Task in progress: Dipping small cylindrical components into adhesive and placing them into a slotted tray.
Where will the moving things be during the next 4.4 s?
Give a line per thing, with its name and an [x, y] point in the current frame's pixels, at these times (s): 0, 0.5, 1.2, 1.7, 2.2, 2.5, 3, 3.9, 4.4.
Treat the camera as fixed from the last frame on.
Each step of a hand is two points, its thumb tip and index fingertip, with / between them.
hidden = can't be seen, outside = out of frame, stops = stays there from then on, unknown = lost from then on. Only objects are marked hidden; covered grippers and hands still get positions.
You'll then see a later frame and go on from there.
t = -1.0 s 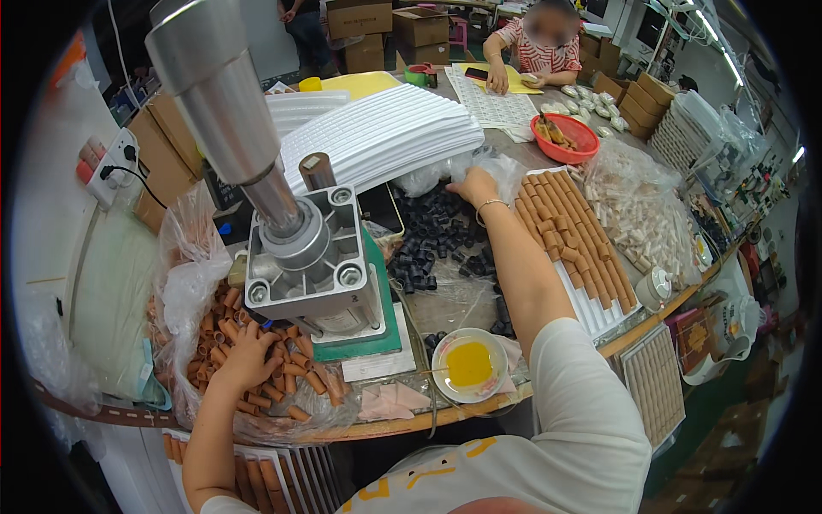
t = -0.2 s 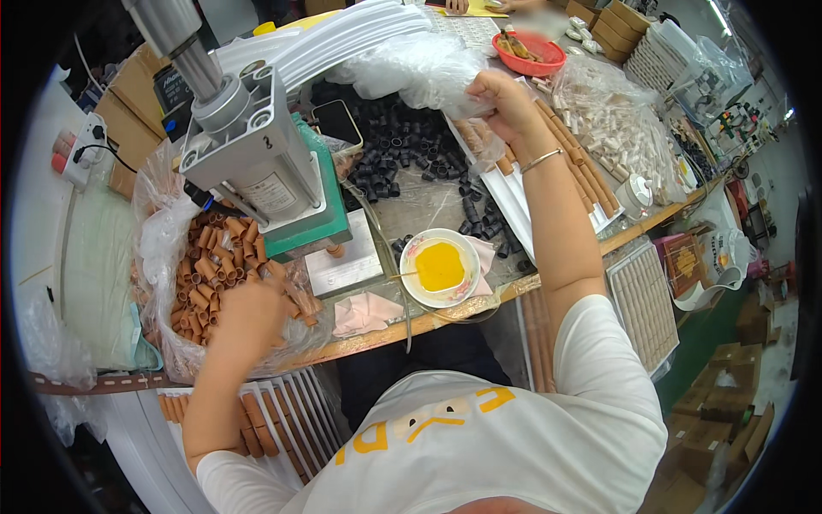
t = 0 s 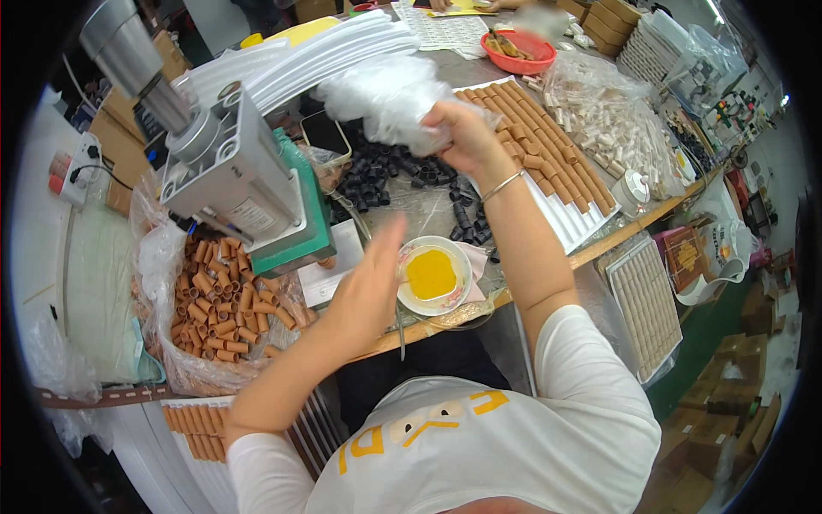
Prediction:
crumpled clear plastic bag: [388, 100] [434, 117] [402, 115] [441, 91] [461, 128] stops
short brown tube: hidden hidden hidden hidden hidden hidden hidden [361, 308] [397, 287]
black plastic insert: hidden hidden hidden hidden hidden hidden [478, 261] [417, 282] [406, 277]
left hand: [396, 279]/[402, 222] [414, 121]/[409, 100] [386, 128]/[360, 107] [398, 137]/[394, 124] [379, 266]/[380, 252] [266, 310]/[256, 298] [266, 309]/[258, 296] [350, 314]/[357, 296] [392, 295]/[392, 278]
right hand: [423, 114]/[417, 109] [480, 131]/[486, 100] [475, 151]/[481, 133] [452, 109]/[457, 93] [506, 228]/[506, 219] [503, 268]/[498, 266] [485, 267]/[487, 260] [429, 279]/[426, 282] [458, 258]/[461, 244]

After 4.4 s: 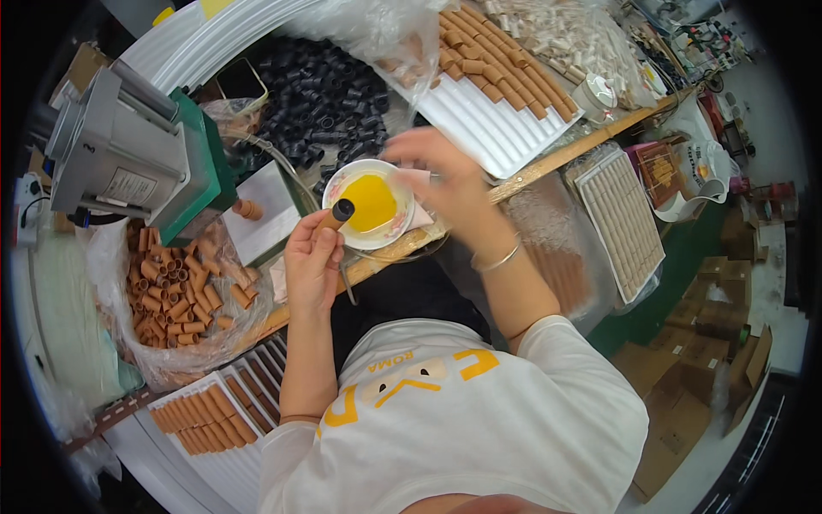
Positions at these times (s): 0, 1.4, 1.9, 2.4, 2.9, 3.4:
short brown tube: [330, 222] [225, 228] [256, 201] stops
short brown tube with insert: [248, 209] [266, 199] [301, 276] [284, 283] [270, 290] [256, 296]
short brown tube: hidden hidden hidden hidden [234, 304] [275, 272]
black plastic insert: hidden hidden hidden hidden [449, 160] [398, 192]
left hand: [329, 232]/[328, 213] [241, 218]/[226, 210] [324, 288]/[297, 247] [226, 288]/[214, 289] [252, 298]/[238, 295] [284, 283]/[271, 265]
right hand: [395, 177]/[396, 160] [270, 207]/[272, 195] [311, 278]/[308, 263] [433, 164]/[432, 149] [455, 162]/[447, 149] [403, 201]/[407, 193]

